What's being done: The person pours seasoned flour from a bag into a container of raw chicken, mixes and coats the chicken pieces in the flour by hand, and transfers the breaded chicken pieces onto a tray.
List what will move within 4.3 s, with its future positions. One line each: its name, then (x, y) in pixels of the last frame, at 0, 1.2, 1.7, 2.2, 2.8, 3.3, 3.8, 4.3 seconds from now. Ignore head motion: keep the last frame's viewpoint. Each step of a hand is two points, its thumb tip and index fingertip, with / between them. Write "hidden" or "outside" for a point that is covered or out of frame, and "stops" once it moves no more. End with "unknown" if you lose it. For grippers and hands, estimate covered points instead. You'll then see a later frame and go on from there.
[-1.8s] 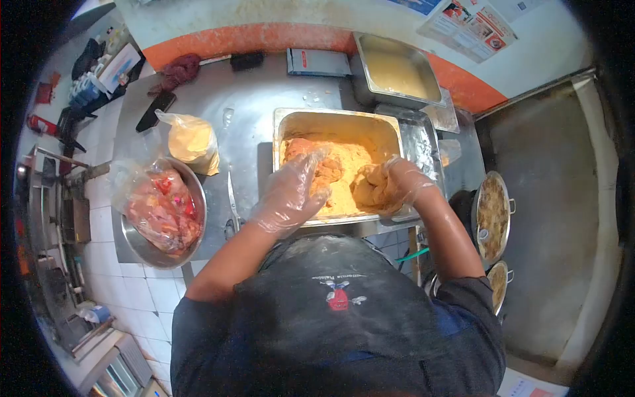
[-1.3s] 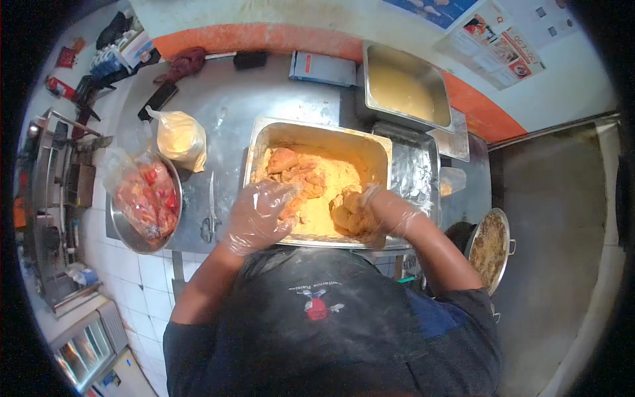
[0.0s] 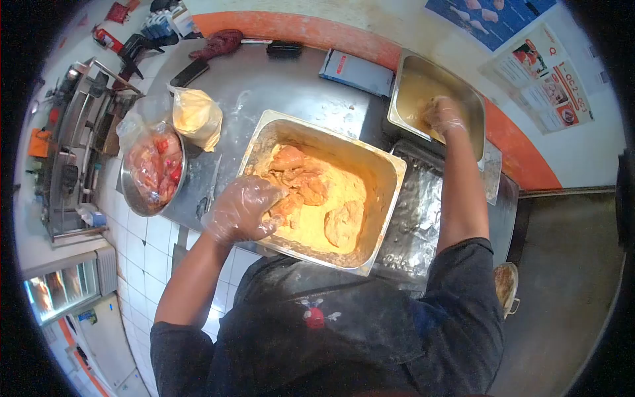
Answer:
floured chicken piece: (427, 113) (309, 186) stops
long floured chicken piece: (344, 224) (344, 224) (328, 230) (356, 199) (343, 224) (324, 224) (320, 208) (354, 191)
left hand: (275, 219)/(278, 194) (272, 218)/(278, 181) (291, 231)/(302, 210) (333, 238)/(338, 230) (299, 232)/(296, 226) (308, 227)/(313, 216) (267, 210)/(270, 193) (268, 213)/(273, 192)
right hand: (426, 112)/(431, 110) (354, 207)/(355, 200) (340, 248)/(329, 227) (354, 200)/(360, 200) (343, 242)/(343, 229) (326, 228)/(335, 217) (340, 210)/(346, 198) (400, 184)/(399, 176)

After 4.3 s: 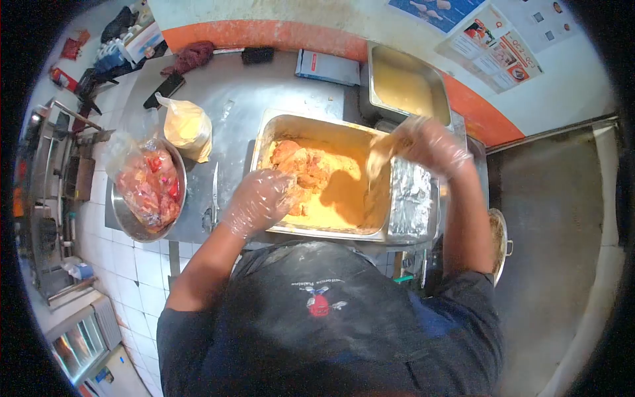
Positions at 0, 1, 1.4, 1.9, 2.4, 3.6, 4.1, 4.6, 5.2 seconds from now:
pile of floured chicken pieces: (301, 169) (301, 169) (301, 169) (301, 169) (301, 169) (285, 187) (289, 200) (290, 197) (315, 191)
long floured chicken piece: (382, 153) (402, 90) (383, 135) (296, 188) stops
left hand: (287, 202)/(288, 182) (291, 193)/(287, 174) (303, 208)/(293, 201) (280, 240)/(261, 228) (292, 255)/(272, 229) (292, 180)/(269, 156) (281, 237)/(263, 192) (284, 229)/(279, 186) (243, 201)/(246, 179)
right hand: (400, 150)/(398, 144) (406, 82)/(407, 76) (388, 123)/(384, 114) (324, 202)/(329, 190) (286, 249)/(300, 228) (298, 173)/(320, 166) (312, 241)/(327, 230) (301, 222)/(321, 193) (304, 215)/(317, 195)

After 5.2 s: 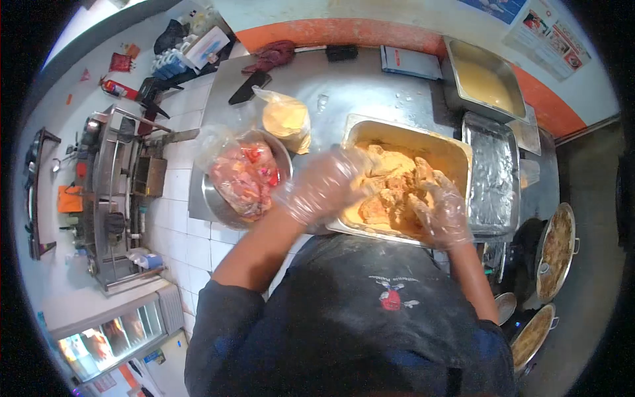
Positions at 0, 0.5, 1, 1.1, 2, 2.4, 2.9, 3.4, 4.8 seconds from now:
clear plastic bag of seasoned flour: (286, 121) (288, 118) (318, 90) (346, 125) (330, 212) (351, 211) (380, 193) (380, 185) (370, 173)
left hand: (367, 186)/(368, 166) (263, 89)/(266, 82) (229, 43)/(245, 37) (216, 70)/(245, 32) (391, 130)/(394, 118) (418, 140)/(419, 129) (431, 132)/(430, 122) (438, 120)/(432, 118) (408, 115)/(400, 93)
right hand: (415, 202)/(426, 182) (427, 211)/(434, 197) (337, 192)/(394, 132) (325, 177)/(384, 116) (362, 221)/(341, 202) (386, 230)/(364, 209) (423, 222)/(394, 190) (418, 209)/(392, 186) (389, 202)/(376, 182)

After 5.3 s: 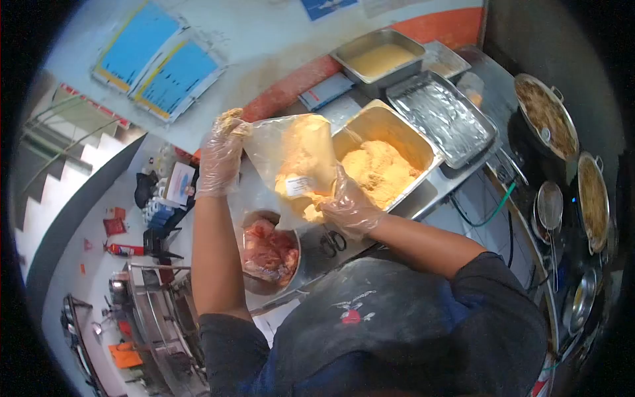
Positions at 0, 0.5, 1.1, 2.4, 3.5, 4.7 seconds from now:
clear plastic bag of seasoned flour: (301, 164) (266, 193) (272, 197) stops
pile of floured chicken pieces: (379, 169) (379, 169) (374, 179) (370, 182) (368, 174) (371, 175)
left hand: (244, 128)/(246, 123) (230, 182)/(230, 182) (367, 166)/(342, 167) (365, 174)/(348, 173) (365, 186)/(341, 179) (354, 169)/(325, 160)
right hand: (310, 196)/(311, 168) (271, 210)/(271, 200) (360, 159)/(373, 138) (384, 163)/(380, 139) (381, 175)/(375, 150) (380, 155)/(381, 130)

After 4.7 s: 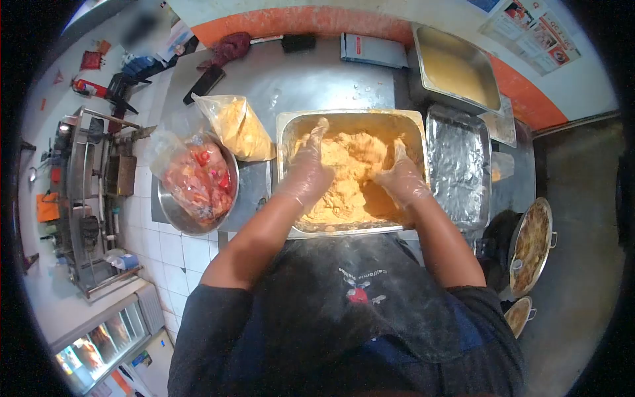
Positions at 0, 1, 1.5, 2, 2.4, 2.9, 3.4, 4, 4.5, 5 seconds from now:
left hand: (339, 169)/(317, 132) (336, 171)/(317, 126) (348, 185)/(335, 171) (331, 196)/(309, 168) (343, 205)/(322, 167) (344, 178)/(313, 146) (347, 172)/(320, 151) (335, 191)/(317, 146) (344, 181)/(327, 160) (337, 212)/(319, 161)
right hand: (376, 173)/(397, 145) (361, 164)/(383, 139) (366, 204)/(386, 158) (376, 200)/(385, 191) (343, 221)/(352, 206) (364, 174)/(390, 140) (355, 185)/(364, 150) (353, 211)/(361, 171) (349, 179)/(356, 155) (350, 211)/(368, 175)

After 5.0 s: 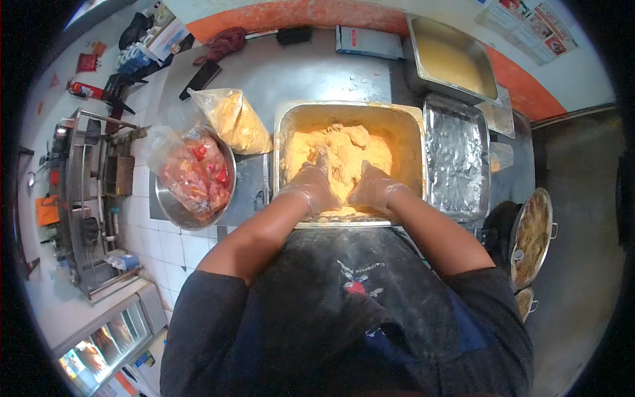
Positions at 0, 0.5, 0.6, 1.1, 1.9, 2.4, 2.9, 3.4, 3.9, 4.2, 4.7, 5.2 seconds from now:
left hand: (335, 203)/(316, 152) (319, 192)/(310, 147) (331, 202)/(310, 147) (341, 177)/(338, 169) (342, 160)/(328, 166) (347, 158)/(332, 154) (342, 152)/(317, 137) (345, 198)/(316, 172) (321, 179)/(305, 147) (333, 199)/(319, 157) (341, 182)/(333, 160) (345, 157)/(326, 147)
right hand: (348, 201)/(366, 165) (389, 187)/(389, 155) (372, 209)/(382, 205) (350, 194)/(345, 163) (345, 166)/(357, 150) (347, 195)/(355, 161) (340, 169)/(369, 130) (358, 210)/(377, 176) (370, 176)/(382, 153) (360, 214)/(368, 206) (347, 196)/(356, 167) (345, 155)/(353, 135)

